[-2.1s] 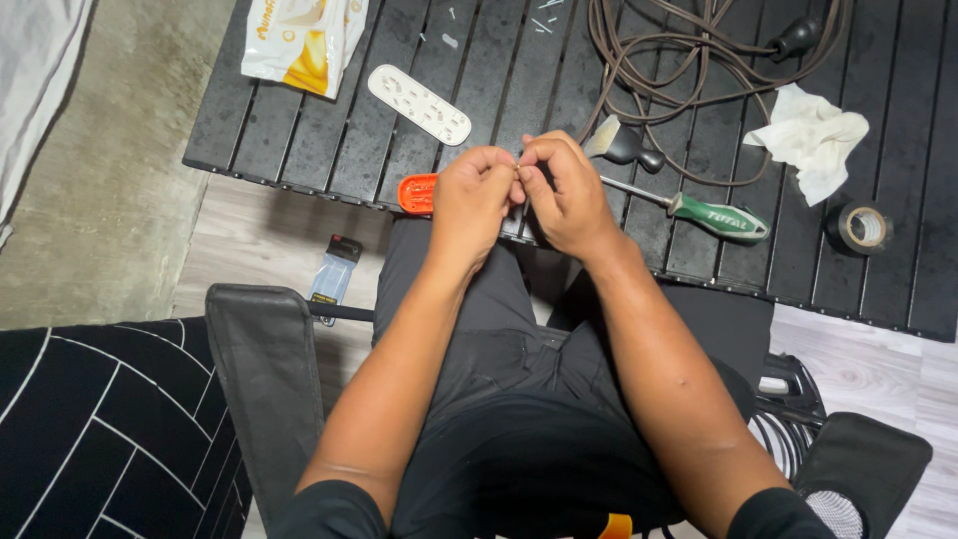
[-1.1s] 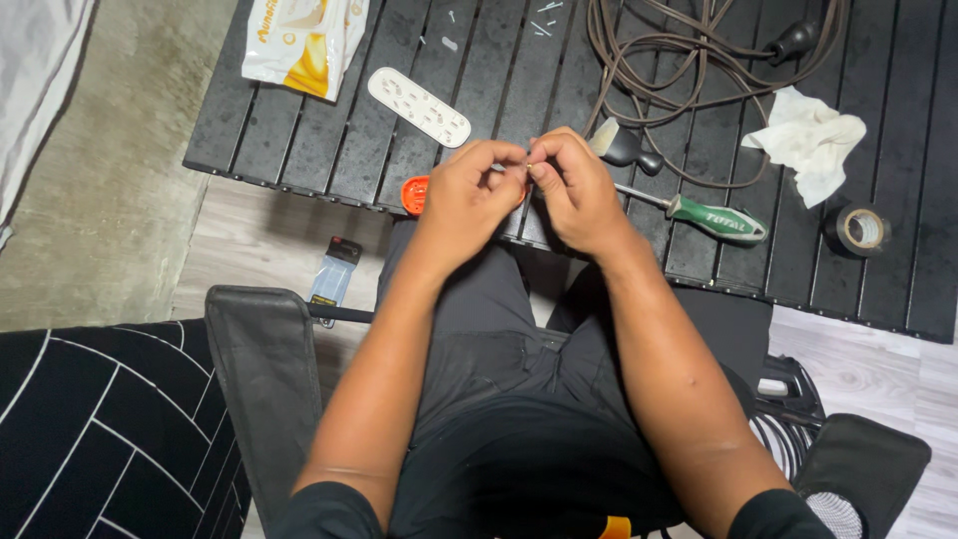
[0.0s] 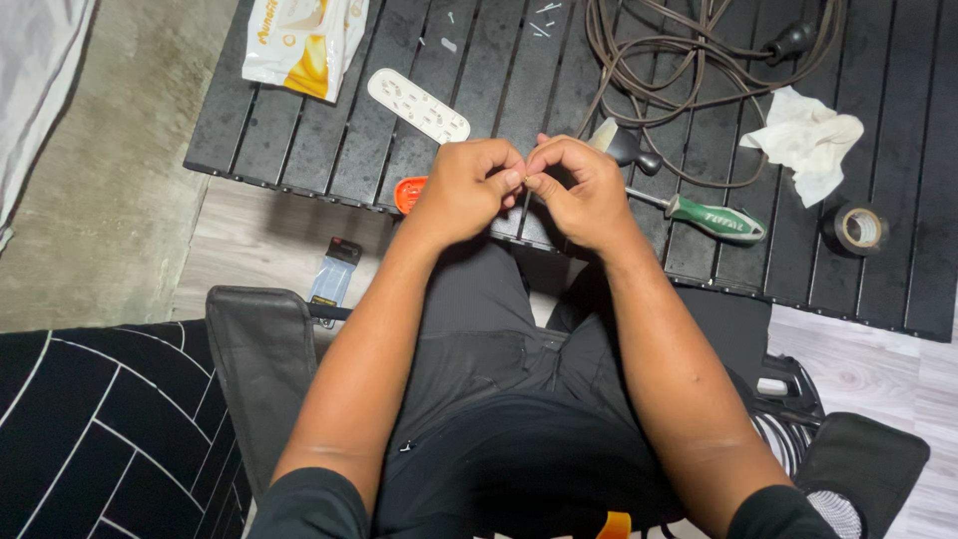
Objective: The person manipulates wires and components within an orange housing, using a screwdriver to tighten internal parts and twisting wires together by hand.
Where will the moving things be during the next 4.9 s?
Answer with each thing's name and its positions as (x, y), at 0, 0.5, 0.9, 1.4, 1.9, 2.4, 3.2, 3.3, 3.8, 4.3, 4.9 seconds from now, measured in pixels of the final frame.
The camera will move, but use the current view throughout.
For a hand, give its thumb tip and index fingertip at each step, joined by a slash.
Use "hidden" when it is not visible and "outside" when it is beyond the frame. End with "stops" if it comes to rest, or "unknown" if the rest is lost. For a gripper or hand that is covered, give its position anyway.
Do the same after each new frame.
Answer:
left hand: (521, 174)/(519, 180) (527, 172)/(528, 180) (532, 173)/(523, 175) (518, 163)/(521, 159) (522, 176)/(531, 166) (520, 170)/(528, 159) (506, 169)/(509, 151) (506, 170)/(507, 152) (458, 209)/(454, 181) (485, 207)/(480, 183) (485, 196)/(482, 187)
right hand: (526, 177)/(534, 173) (529, 174)/(535, 173) (532, 176)/(540, 177) (529, 166)/(536, 161) (532, 166)/(542, 161) (531, 159)/(540, 156) (521, 171)/(527, 165) (523, 172)/(526, 167) (504, 184)/(505, 172) (499, 195)/(503, 165) (517, 192)/(516, 171)

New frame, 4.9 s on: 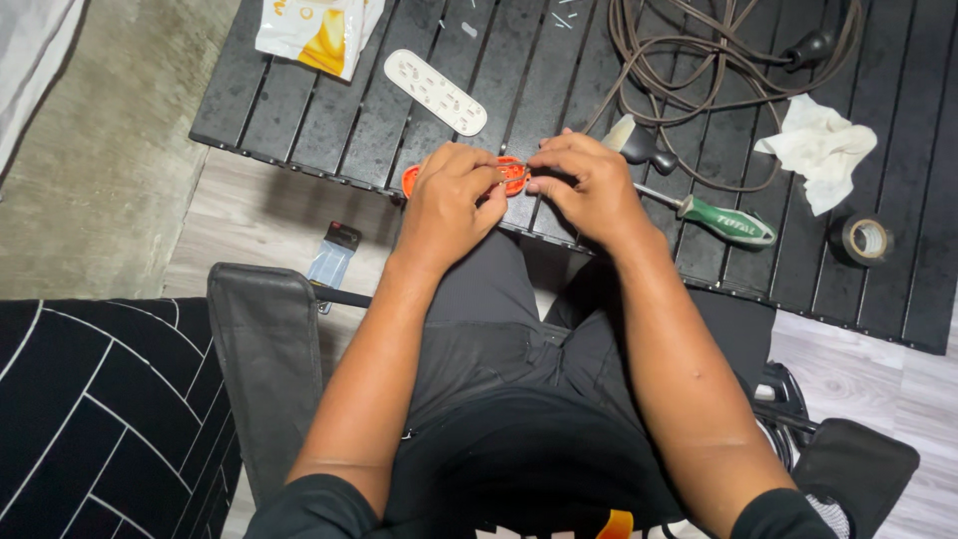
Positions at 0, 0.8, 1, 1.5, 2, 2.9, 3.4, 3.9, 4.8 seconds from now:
left hand: (500, 187)/(498, 177) (506, 195)/(502, 185) (501, 189)/(506, 174) (487, 190)/(490, 174) (488, 189)/(489, 171) (486, 187)/(491, 177) (488, 186)/(484, 178) stops
right hand: (531, 185)/(532, 164) (527, 181)/(529, 169) (526, 179)/(528, 168) (522, 181)/(516, 172) (515, 174)/(507, 168) (509, 174)/(508, 171) (502, 173)/(506, 161) (510, 181)/(503, 170) (502, 189)/(507, 181)

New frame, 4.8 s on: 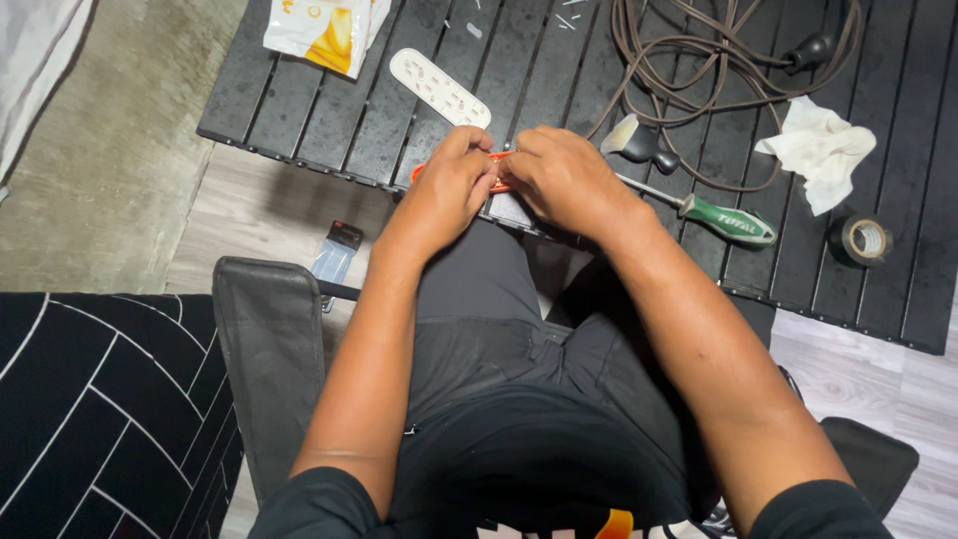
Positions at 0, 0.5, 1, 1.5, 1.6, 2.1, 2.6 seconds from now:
left hand: (495, 175)/(487, 171) (490, 196)/(488, 183) (488, 196)/(487, 193) (494, 194)/(491, 184) (494, 190)/(491, 183) (501, 185)/(494, 181) (500, 185)/(498, 176)
right hand: (510, 182)/(514, 174) (508, 190)/(511, 182) (510, 189)/(506, 178) (512, 189)/(505, 182) (511, 189)/(505, 184) (524, 171)/(519, 153) (539, 190)/(507, 160)

